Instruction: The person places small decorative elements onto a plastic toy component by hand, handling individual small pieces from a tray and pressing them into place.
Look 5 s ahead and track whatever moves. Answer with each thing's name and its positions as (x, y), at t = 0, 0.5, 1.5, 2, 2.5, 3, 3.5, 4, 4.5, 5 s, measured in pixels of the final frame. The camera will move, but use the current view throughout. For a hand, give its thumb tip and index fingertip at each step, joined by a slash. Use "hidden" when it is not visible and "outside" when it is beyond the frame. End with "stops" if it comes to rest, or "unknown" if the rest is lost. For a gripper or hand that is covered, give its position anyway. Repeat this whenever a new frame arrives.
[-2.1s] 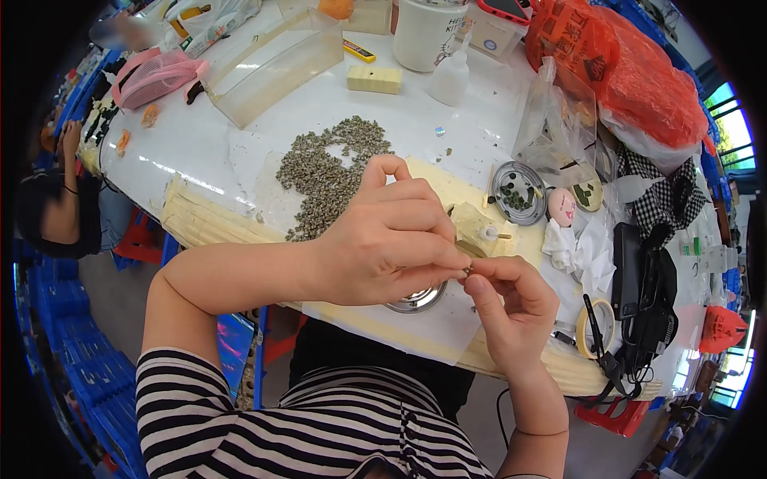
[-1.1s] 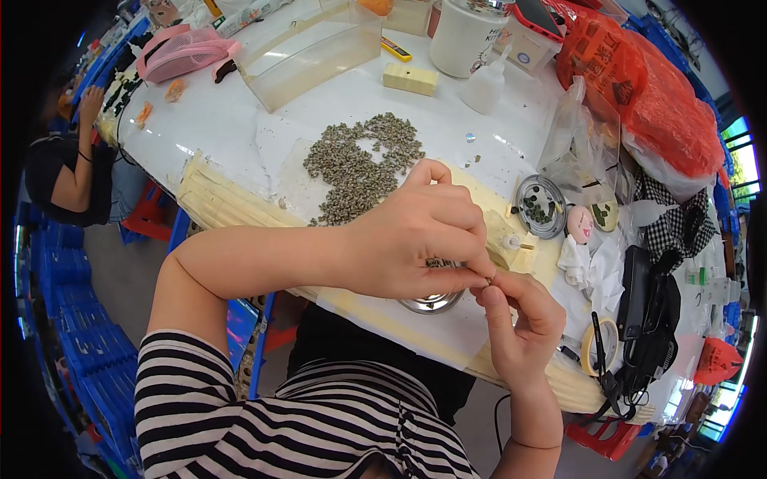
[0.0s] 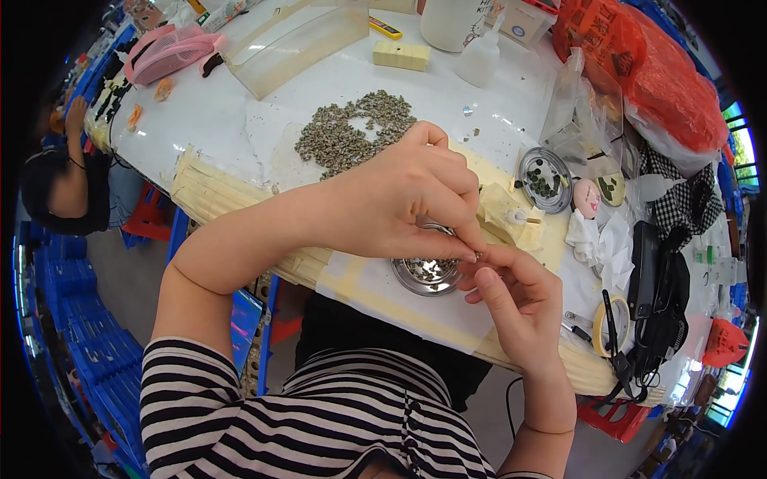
tiny grey-green decorative piece: (478, 255) (481, 258) (480, 258) (485, 263) (488, 269) (452, 255) hidden hidden hidden hidden
tiny grey-green decorative piece: hidden hidden hidden hidden hidden hidden hidden hidden (389, 185) (468, 191)
left hand: (459, 261)/(472, 254) (460, 265)/(471, 254) (467, 262)/(463, 254) (470, 267)/(471, 260) (467, 277)/(478, 273) (438, 260)/(439, 253) (383, 218)/(384, 204) (366, 200)/(364, 192) (383, 184)/(385, 171) (522, 221)/(544, 189)
right hand: (475, 273)/(469, 255) (478, 269)/(479, 260) (480, 266)/(483, 257) (481, 271)/(485, 259) (489, 271)/(475, 263) (510, 258)/(491, 252) (510, 264)/(492, 257) (505, 265)/(488, 260) (504, 265)/(489, 261) (519, 247)/(546, 239)

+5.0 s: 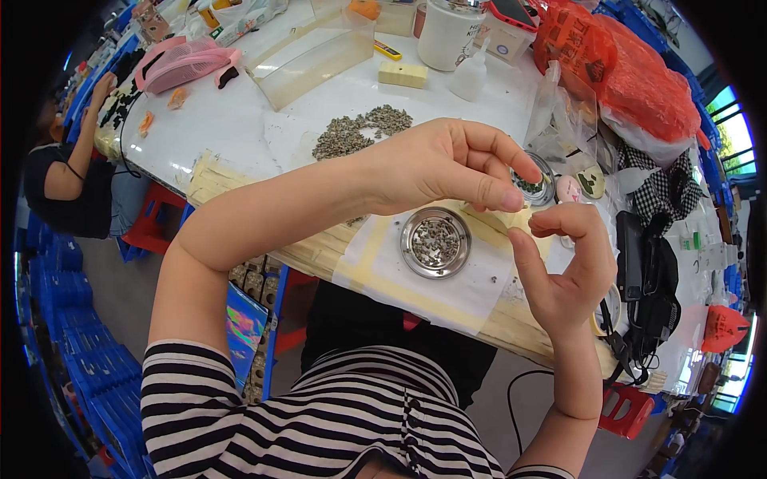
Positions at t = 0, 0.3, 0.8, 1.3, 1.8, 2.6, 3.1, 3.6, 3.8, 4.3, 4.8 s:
tiny grey-green decorative piece: (466, 186) (520, 188) (498, 211) (554, 185) (576, 167) (576, 168) (580, 166) (599, 180) (613, 230) (604, 236) (597, 202)
left hand: (511, 202)/(528, 179) (507, 184)/(518, 178) (485, 224)/(492, 220) (484, 137)/(481, 160) (472, 131)/(470, 156) (464, 172)/(438, 192) (289, 381)/(313, 384) (334, 303)/(339, 302) (339, 301)/(341, 303) (364, 253)/(362, 255) (332, 281)/(322, 264)
right hand: (511, 228)/(533, 217) (507, 205)/(523, 193) (508, 222)/(510, 206) (553, 190)/(561, 184) (573, 174)/(580, 168) (573, 176)/(582, 169) (574, 173)/(582, 167) (589, 187)/(601, 181) (602, 232)/(616, 222) (591, 230)/(606, 223) (588, 208)/(600, 201)

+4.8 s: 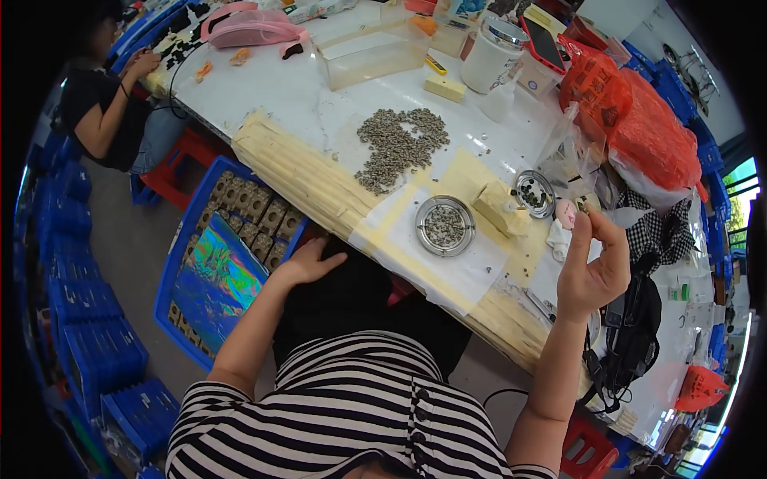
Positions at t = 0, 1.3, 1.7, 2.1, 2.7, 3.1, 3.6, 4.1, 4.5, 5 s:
tiny grey-green decorative piece: (585, 210) (512, 170) (515, 171) (508, 185) stops
left hand: (338, 257)/(332, 242) (501, 167)/(508, 177) (503, 171)/(511, 174) (496, 187)/(512, 176) (496, 192)/(515, 180) (500, 189)/(516, 179) (501, 187)/(516, 184) (504, 179)/(514, 185) (501, 188)/(513, 181) (495, 192)/(510, 181)
right hand: (578, 215)/(587, 209) (513, 197)/(517, 168) (514, 198)/(519, 169) (506, 193)/(516, 191) (514, 196)/(513, 199) (515, 194)/(517, 196) stops

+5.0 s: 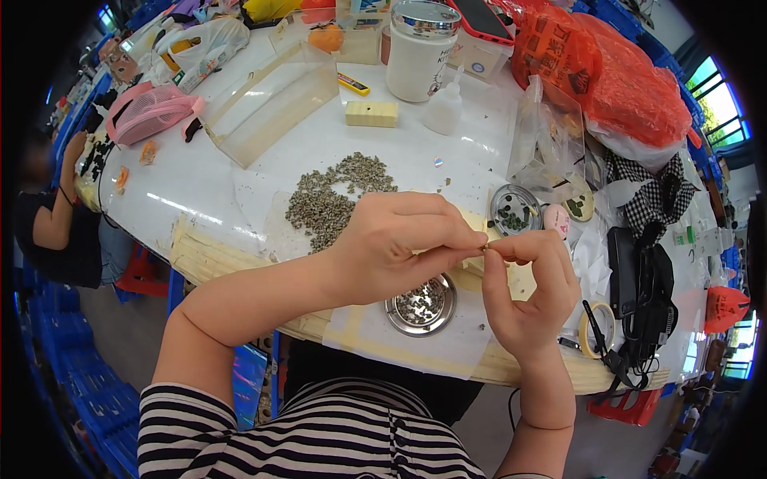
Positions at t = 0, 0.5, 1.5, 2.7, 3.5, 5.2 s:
right hand: (488, 251)/(498, 250) (494, 250)/(492, 248) (489, 255)/(494, 255) (509, 258)/(516, 247) (537, 249)/(534, 247) (523, 254)/(528, 255)

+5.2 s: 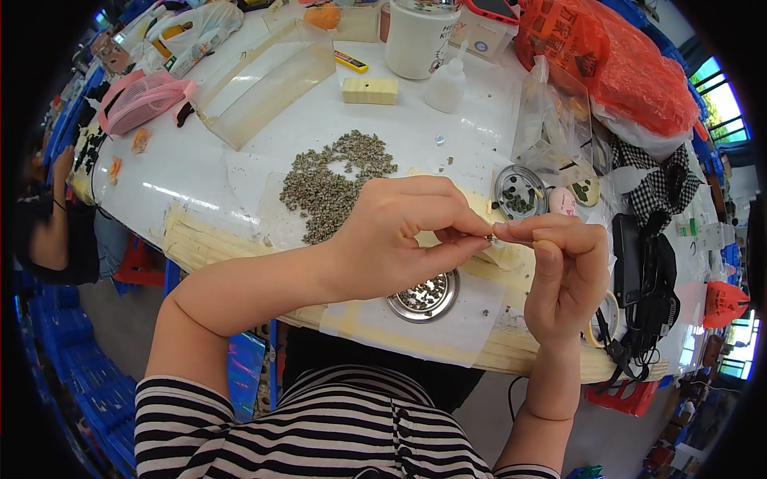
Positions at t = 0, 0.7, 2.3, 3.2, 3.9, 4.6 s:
right hand: (532, 238)/(537, 239) (526, 239)/(537, 239) (507, 234)/(516, 226) (502, 248)/(506, 231) (503, 244)/(509, 224) (489, 246)/(502, 235)

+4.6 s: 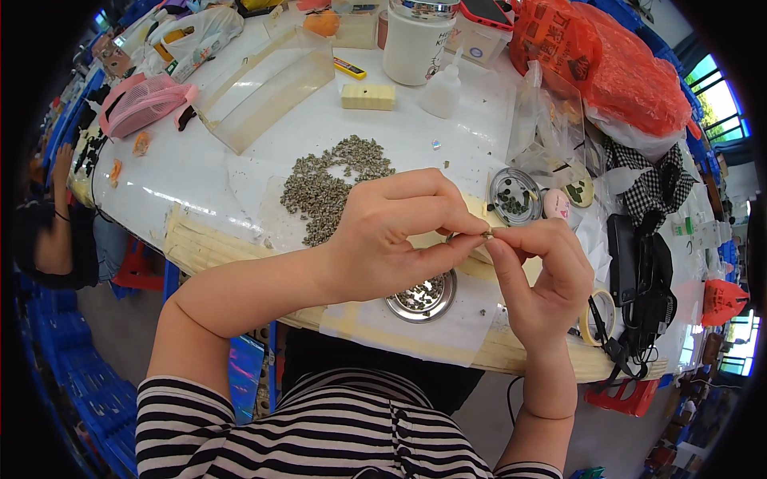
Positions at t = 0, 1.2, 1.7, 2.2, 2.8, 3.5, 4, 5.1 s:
tiny grey-green decorative piece: (487, 236) (480, 231) (485, 222) (490, 239) (477, 225) (486, 237) (478, 221) (477, 229)
left hand: (466, 240)/(485, 227) (464, 237)/(481, 224) (465, 230)/(479, 217) (467, 242)/(485, 231) (461, 230)/(469, 225) (464, 241)/(481, 231) (463, 234)/(469, 222) (463, 240)/(471, 230)
right hand: (485, 245)/(497, 234) (476, 251)/(485, 231) (488, 248)/(492, 218) (491, 245)/(484, 231) (480, 241)/(484, 217) (489, 241)/(491, 235) (478, 238)/(485, 218) (484, 240)/(485, 223)

